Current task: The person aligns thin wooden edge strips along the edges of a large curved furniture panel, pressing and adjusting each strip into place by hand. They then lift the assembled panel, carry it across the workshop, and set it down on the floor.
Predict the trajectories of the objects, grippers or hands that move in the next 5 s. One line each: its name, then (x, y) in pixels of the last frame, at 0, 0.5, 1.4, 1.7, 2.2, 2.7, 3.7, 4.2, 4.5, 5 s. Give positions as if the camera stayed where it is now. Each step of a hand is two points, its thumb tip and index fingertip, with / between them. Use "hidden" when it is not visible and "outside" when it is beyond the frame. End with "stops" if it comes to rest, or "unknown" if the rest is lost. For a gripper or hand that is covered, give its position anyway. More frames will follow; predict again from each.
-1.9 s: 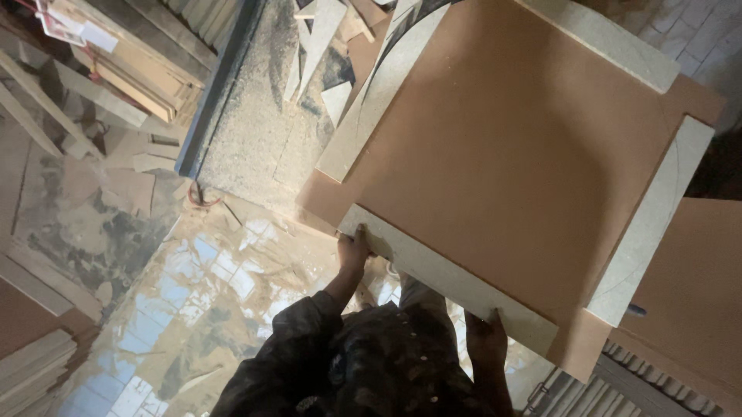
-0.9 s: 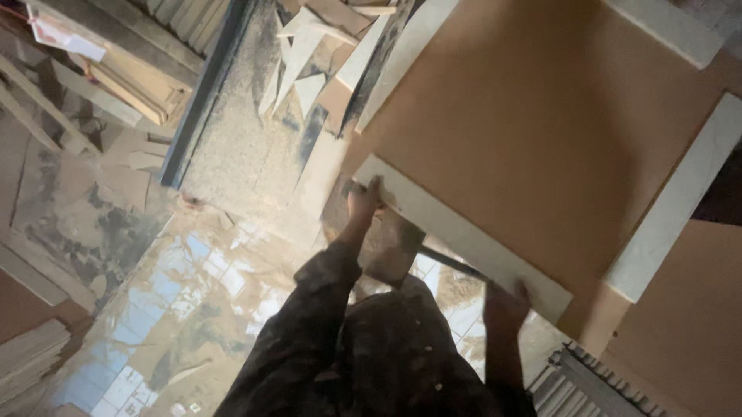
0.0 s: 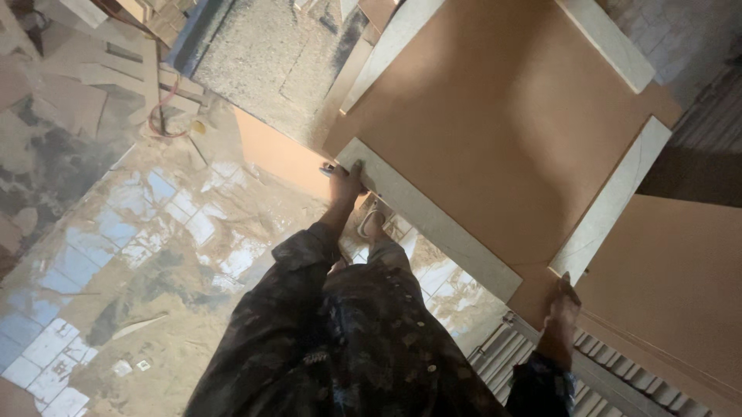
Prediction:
large brown wooden panel with pale edge strips: (501, 141) (494, 135) (489, 143) (487, 143) (489, 137) (491, 125) (519, 112) (498, 136) (496, 133) (489, 125)
left hand: (362, 154)/(357, 165) (358, 147)/(354, 159) (351, 131)/(347, 142) (347, 118)/(339, 123) (374, 137)/(360, 148) (375, 105)/(363, 113) (393, 108)/(384, 115) (372, 145)/(368, 154) (370, 136)/(363, 142) (371, 111)/(360, 125)
right hand: (567, 267)/(560, 274) (562, 268)/(551, 272) (541, 278)/(522, 286) (529, 279)/(514, 280) (503, 273)/(506, 271) (472, 266)/(490, 259) (526, 263)/(524, 253) (547, 243)/(551, 238) (540, 252)/(542, 241) (522, 247)/(516, 243)

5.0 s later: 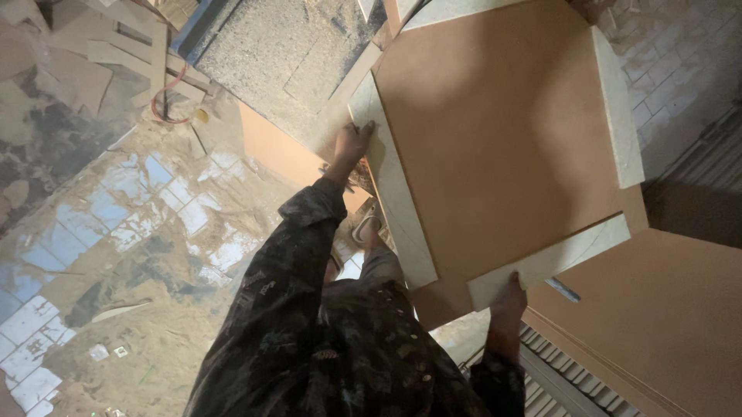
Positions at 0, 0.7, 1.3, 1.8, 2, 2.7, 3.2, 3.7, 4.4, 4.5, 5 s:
large brown wooden panel with pale edge strips: (496, 141) (497, 133) (499, 138) (497, 136) (501, 130) (525, 97) (500, 136) (497, 133) (501, 138) (500, 140) (499, 130)
left hand: (378, 116)/(366, 129) (380, 95)/(369, 104) (379, 123)/(374, 129) (378, 121)/(373, 127) (385, 103)/(378, 116) (413, 54)/(400, 74) (377, 91)/(369, 104) (369, 140)/(360, 141) (365, 141)/(356, 141) (360, 143)/(351, 148) (365, 119)/(354, 130)
right hand: (519, 267)/(513, 262) (501, 266)/(499, 259) (488, 269)/(477, 266) (477, 270)/(466, 270) (480, 265)/(464, 260) (495, 238)/(483, 236) (525, 280)/(520, 270) (515, 275)/(506, 270) (516, 287)/(504, 277) (509, 289)/(497, 278) (493, 279)/(488, 269)

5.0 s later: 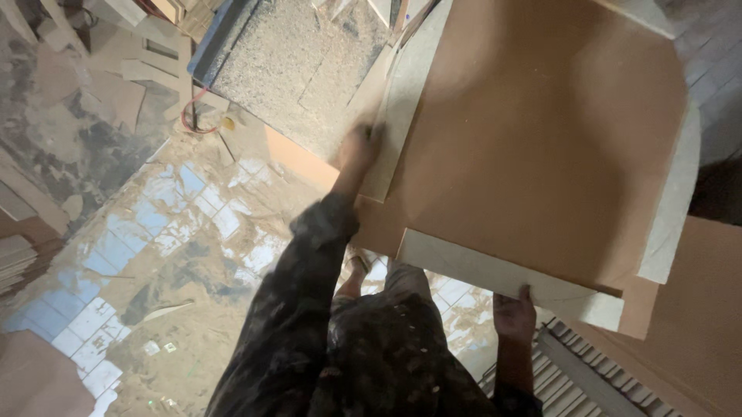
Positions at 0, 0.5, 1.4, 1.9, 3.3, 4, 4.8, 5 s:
large brown wooden panel with pale edge strips: (533, 125) (537, 121) (533, 139) (523, 135) (622, 59) (533, 133) (516, 144) (515, 142)
left hand: (386, 123)/(375, 133) (378, 103)/(369, 117) (372, 84)/(364, 92) (361, 204)/(357, 208) (459, 37)/(450, 60) (396, 188)/(398, 202) (383, 181)/(382, 194) (383, 179)/(382, 192)
right hand: (530, 284)/(524, 273) (511, 276)/(498, 267) (519, 301)/(510, 287) (496, 301)/(498, 283) (552, 186)/(540, 178) (670, 368)/(642, 328) (602, 302)/(602, 299) (603, 303)/(593, 304)

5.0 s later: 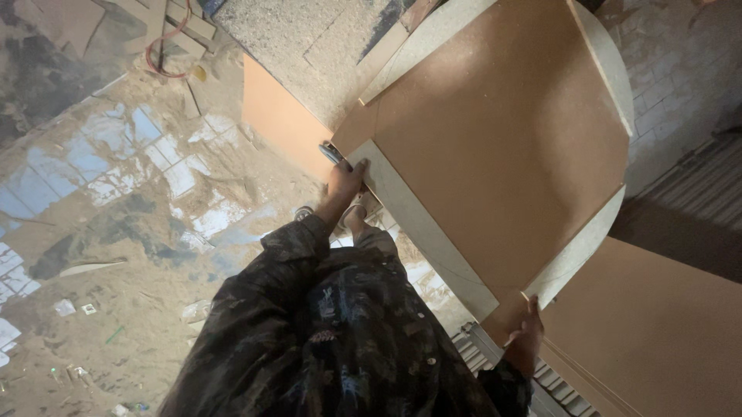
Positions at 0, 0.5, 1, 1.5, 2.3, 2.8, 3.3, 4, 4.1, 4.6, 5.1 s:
large brown wooden panel with pale edge strips: (490, 145) (492, 139) (491, 139) (498, 140) (539, 104) (545, 108) (512, 151) (506, 147) (506, 142) (509, 136) (510, 127)
left hand: (368, 156)/(364, 170) (370, 135)/(366, 149) (373, 118)/(366, 131) (391, 136)/(380, 146) (443, 59)/(426, 66) (436, 57)/(420, 72) (383, 139)/(377, 149) (385, 119)/(378, 131) (386, 114)/(379, 126) (393, 88)/(383, 106) (397, 122)/(377, 106)
right hand: (537, 294)/(526, 296) (529, 292)/(514, 293) (519, 284)/(495, 280) (508, 291)/(484, 286) (521, 260)/(506, 252) (517, 259)/(503, 251) (524, 285)/(517, 277) (509, 292)/(498, 294) (508, 290)/(500, 289) (463, 287)/(483, 279) (442, 282)/(467, 273)

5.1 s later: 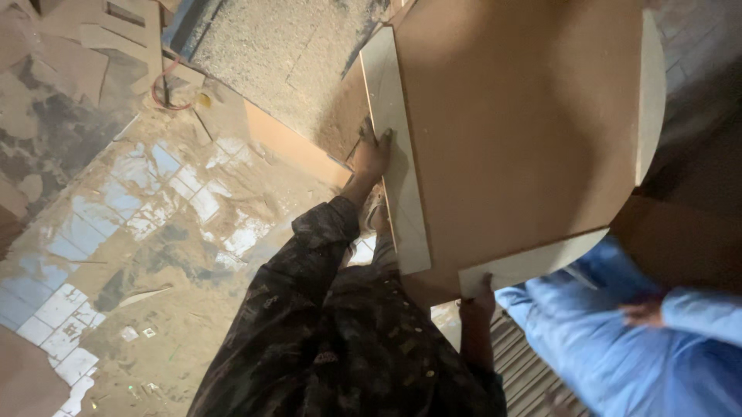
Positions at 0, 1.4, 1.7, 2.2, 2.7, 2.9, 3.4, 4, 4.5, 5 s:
large brown wooden panel with pale edge strips: (512, 110) (538, 104) (529, 116) (522, 118) (537, 100) (540, 96) (526, 128) (531, 115) (527, 111) (517, 108)
left hand: (391, 126)/(371, 112) (403, 82)/(392, 79) (396, 79)/(381, 95) (385, 130)/(374, 140) (395, 92)/(386, 99) (405, 79)/(397, 85) (381, 132)/(372, 140) (391, 88)/(381, 101) (372, 110)/(360, 114) (363, 83)/(356, 93)
right hand: (463, 276)/(488, 264) (507, 267)/(490, 256) (531, 269)/(518, 259) (511, 260)/(496, 249) (513, 248)/(499, 239) (516, 246)/(503, 238) (510, 273)/(502, 261) (491, 260)/(480, 250) (482, 255)/(471, 246) (457, 246)/(434, 238)

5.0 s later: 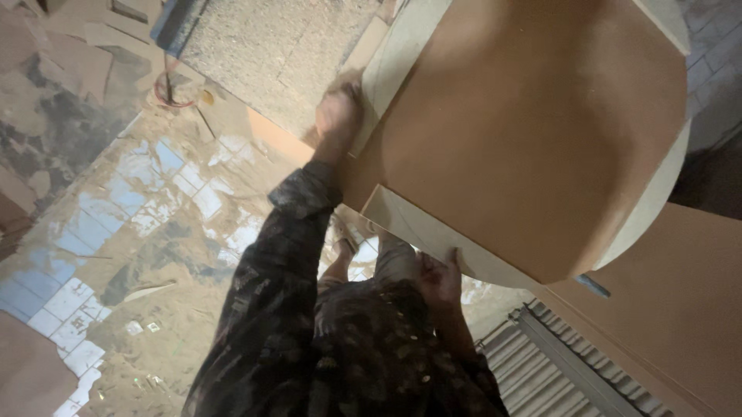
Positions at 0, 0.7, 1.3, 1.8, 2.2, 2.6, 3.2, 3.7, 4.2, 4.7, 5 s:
large brown wooden panel with pale edge strips: (519, 107) (515, 114) (515, 110) (524, 102) (523, 101) (562, 66) (632, 27) (533, 114) (509, 116) (500, 110) (499, 103)
left hand: (358, 81)/(352, 91) (356, 51)/(347, 64) (343, 188)/(331, 189) (376, 179)/(378, 193) (372, 169)/(376, 181) (396, 124)/(390, 139) (459, 66)/(447, 83) (385, 181)/(384, 192) (379, 181)/(377, 195) (372, 172)/(372, 186) (371, 157)/(364, 176)
right hand: (456, 249)/(433, 240) (465, 280)/(468, 274) (500, 267)/(495, 253) (493, 259)/(482, 244) (492, 254)/(481, 238) (515, 222)/(507, 211) (545, 191)/(542, 182) (614, 271)/(598, 265) (605, 259)/(588, 256) (590, 263)/(572, 255) (579, 258)/(562, 248)

